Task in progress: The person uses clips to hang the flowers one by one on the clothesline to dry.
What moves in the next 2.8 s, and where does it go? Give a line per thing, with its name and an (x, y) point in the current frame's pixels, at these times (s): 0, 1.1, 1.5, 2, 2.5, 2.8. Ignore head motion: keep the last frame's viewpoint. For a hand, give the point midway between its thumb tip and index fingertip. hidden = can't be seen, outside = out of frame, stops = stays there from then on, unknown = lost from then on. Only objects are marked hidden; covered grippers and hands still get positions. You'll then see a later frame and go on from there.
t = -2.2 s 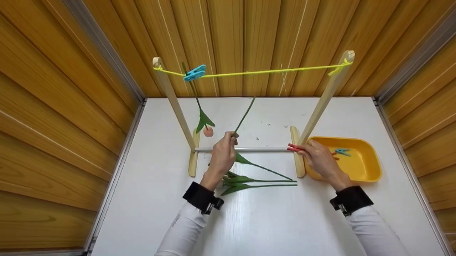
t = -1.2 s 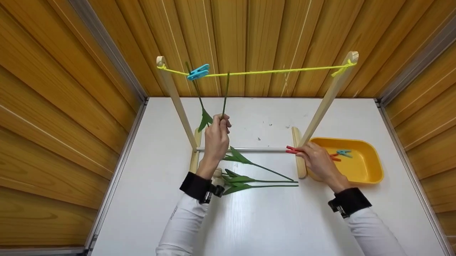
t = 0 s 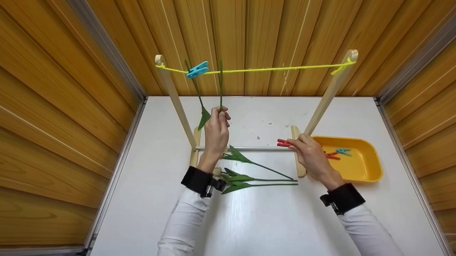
red clothespin: (284, 143) (260, 106) (253, 81) (236, 68) (229, 68) (225, 71)
right hand: (292, 147) (270, 108) (261, 83) (243, 69) (236, 69) (233, 71)

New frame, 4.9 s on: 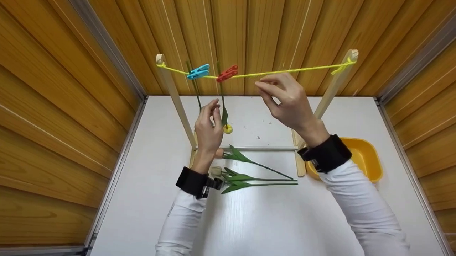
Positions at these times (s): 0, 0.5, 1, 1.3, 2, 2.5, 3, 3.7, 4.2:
left hand: (221, 107) (239, 118) (256, 136) (259, 144) (261, 156) (262, 161) (260, 164) stops
right hand: (262, 89) (277, 111) (302, 124) (316, 132) (335, 152) (335, 158) (334, 161) stops

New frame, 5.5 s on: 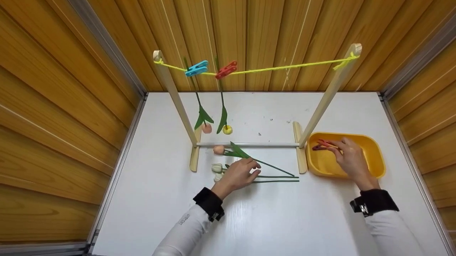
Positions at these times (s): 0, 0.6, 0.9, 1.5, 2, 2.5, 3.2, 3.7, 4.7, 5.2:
red clothespin: (326, 144) (310, 140) (304, 139) (297, 140) (297, 141) (298, 141) (299, 141) (298, 142) (293, 143) (292, 143)
pale blue tulip: (256, 182) (256, 182) (256, 182) (256, 182) (257, 184) (257, 183) (257, 168) (256, 154) (246, 126) (244, 119)
left hand: (264, 172) (265, 180) (264, 182) (260, 184) (260, 185) (260, 185) (257, 172) (258, 158) (251, 131) (250, 124)
right hand: (332, 148) (318, 146) (312, 144) (305, 145) (305, 147) (306, 147) (306, 147) (305, 147) (300, 149) (299, 149)

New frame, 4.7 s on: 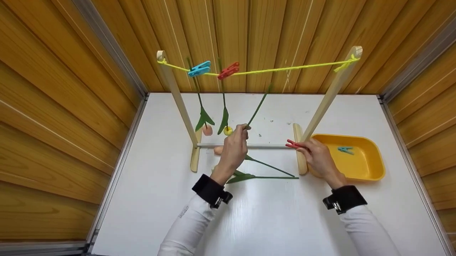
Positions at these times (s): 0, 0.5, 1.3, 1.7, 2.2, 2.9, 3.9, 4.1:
red clothespin: (294, 144) (293, 145) (292, 145) (292, 143) (287, 134) (282, 106) (263, 66) (259, 62)
pale blue tulip: (247, 127) (246, 119) (244, 109) stops
left hand: (252, 132) (251, 124) (249, 114) stops
right hand: (301, 150) (300, 150) (299, 150) (300, 148) (296, 139) (292, 108) (273, 66) (270, 63)

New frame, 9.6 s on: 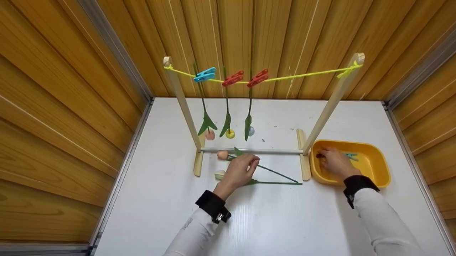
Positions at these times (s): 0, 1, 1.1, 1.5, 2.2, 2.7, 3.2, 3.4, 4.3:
purple clothespin: (321, 155) (325, 158) (325, 157) (326, 158) (330, 153) (328, 150) (318, 147) (314, 145) (303, 142)
left hand: (262, 163) (263, 166) (263, 167) (264, 170) (266, 175) (269, 182) (266, 182) (266, 182) (260, 183)
right hand: (323, 159) (331, 163) (331, 164) (332, 164) (337, 157) (335, 155) (325, 152) (322, 151) (311, 148)

